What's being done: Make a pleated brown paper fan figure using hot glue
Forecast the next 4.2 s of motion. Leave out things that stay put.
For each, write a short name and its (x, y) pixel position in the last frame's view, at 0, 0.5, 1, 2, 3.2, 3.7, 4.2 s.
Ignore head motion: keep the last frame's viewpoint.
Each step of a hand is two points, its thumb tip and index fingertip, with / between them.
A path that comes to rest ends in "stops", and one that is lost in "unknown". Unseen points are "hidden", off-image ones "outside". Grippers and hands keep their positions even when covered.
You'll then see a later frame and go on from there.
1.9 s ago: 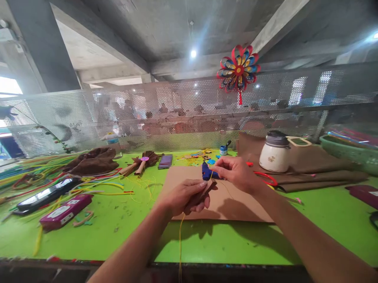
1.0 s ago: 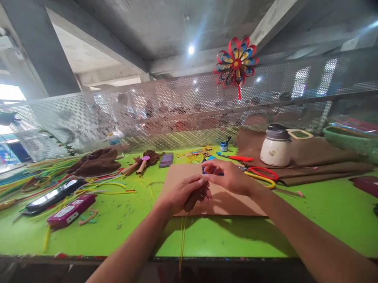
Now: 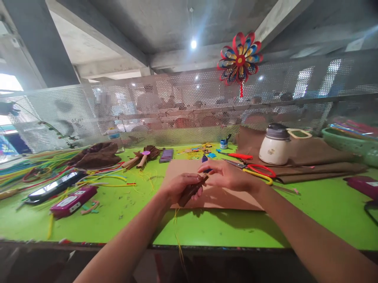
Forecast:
pleated dark brown paper: (190, 193) (187, 194) (194, 180) (200, 170) (193, 180) stops
thin yellow string: (176, 220) (170, 216) (174, 219) (70, 272) hidden hidden hidden
left hand: (202, 180)/(204, 187) (200, 181)/(206, 185) (183, 170)/(197, 178) (91, 227)/(96, 221) (199, 183)/(200, 183) (198, 181)/(197, 182) (195, 179)/(194, 181)
right hand: (208, 181)/(199, 174) (207, 186)/(201, 182) (212, 179)/(210, 179) (216, 173)/(217, 173) (212, 181)/(213, 186) (218, 171)/(217, 173) (210, 204)/(202, 189)

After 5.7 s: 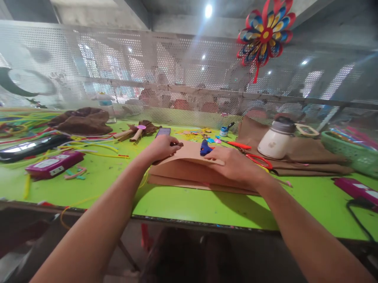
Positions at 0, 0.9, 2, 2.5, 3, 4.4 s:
pleated dark brown paper: (178, 145) (174, 141) (180, 156) (180, 156) (181, 156) (185, 157)
tan paper sheet: (192, 157) (190, 152) (199, 167) stops
orange-handled cutting tool: (238, 145) (238, 145) (231, 142) (239, 136) (246, 130) (235, 143)
left hand: (182, 148)/(180, 148) (177, 145)/(176, 146) (180, 158)/(180, 160) (181, 158)/(181, 160) (182, 158)/(180, 161) (189, 160)/(187, 161)
right hand: (212, 167)/(204, 162) (225, 157)/(224, 160) (236, 138)/(238, 136) unknown

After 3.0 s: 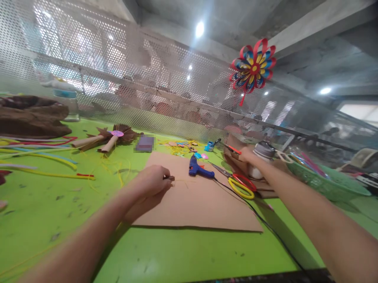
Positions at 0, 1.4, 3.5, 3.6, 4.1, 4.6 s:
pleated dark brown paper: (169, 178) (175, 181) (128, 154) (131, 154) (133, 159) (137, 161)
blue hot glue gun: (198, 168) (198, 168) (199, 167) (213, 158) (228, 170) (227, 168)
orange-handled cutting tool: (233, 149) (230, 166) (227, 167) hidden hidden hidden
left hand: (172, 182)/(168, 184) (180, 185)/(177, 184) (137, 156)/(134, 160) (137, 157)/(134, 160) (137, 160)/(134, 165) (139, 162)/(136, 167)
right hand: (234, 158)/(239, 156) (228, 165)/(224, 164) (208, 175)/(208, 174) (221, 166)/(220, 165) (239, 176)/(236, 175) (241, 172)/(235, 165)

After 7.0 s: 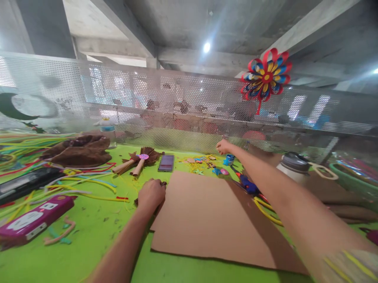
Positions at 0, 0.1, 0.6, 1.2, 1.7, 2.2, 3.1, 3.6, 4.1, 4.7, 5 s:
pleated dark brown paper: (139, 200) (139, 201) (139, 201) (150, 206) (162, 213) stops
tan paper sheet: (213, 216) (213, 216) (213, 216) (215, 210) (221, 187) (190, 221) (233, 274) (226, 268) (225, 258) (225, 274) outside
left hand: (163, 183)/(161, 189) (164, 183)/(161, 189) (166, 185)/(161, 184) (171, 191)/(168, 196) (193, 214)/(191, 206) (202, 233)/(201, 218) outside outside outside unknown
right hand: (212, 152)/(212, 151) (213, 156)/(213, 155) (239, 264)/(225, 245) (251, 248)/(243, 247) (265, 217)/(260, 224) (237, 272)/(226, 267) outside outside/(308, 280) (310, 279)/(293, 268) (339, 278)/(316, 249) outside/(331, 256)

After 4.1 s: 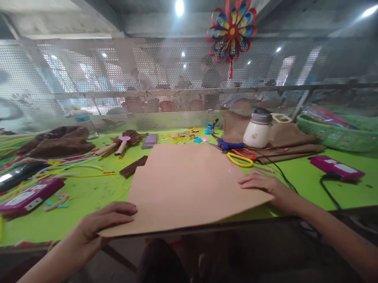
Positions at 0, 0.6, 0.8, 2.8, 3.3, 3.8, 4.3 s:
tan paper sheet: (189, 194) (194, 208) (191, 218) (173, 233) (177, 242) (174, 257) (197, 220)
right hand: (250, 194)/(241, 191) (263, 185)/(256, 174) (266, 183)/(261, 174) outside (258, 192)/(249, 178) (295, 220)/(282, 219) (285, 217)/(275, 215)

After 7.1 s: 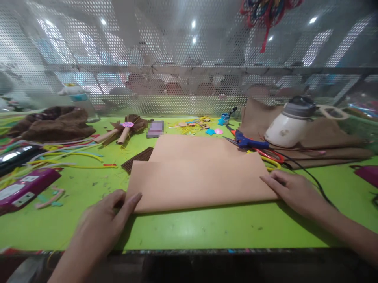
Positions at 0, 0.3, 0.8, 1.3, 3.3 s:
tan paper sheet: (200, 183) (199, 183) (202, 145) (297, 178) (203, 216)
right hand: (263, 178)/(275, 190) (260, 177)/(274, 188) (315, 156)/(278, 153) unknown

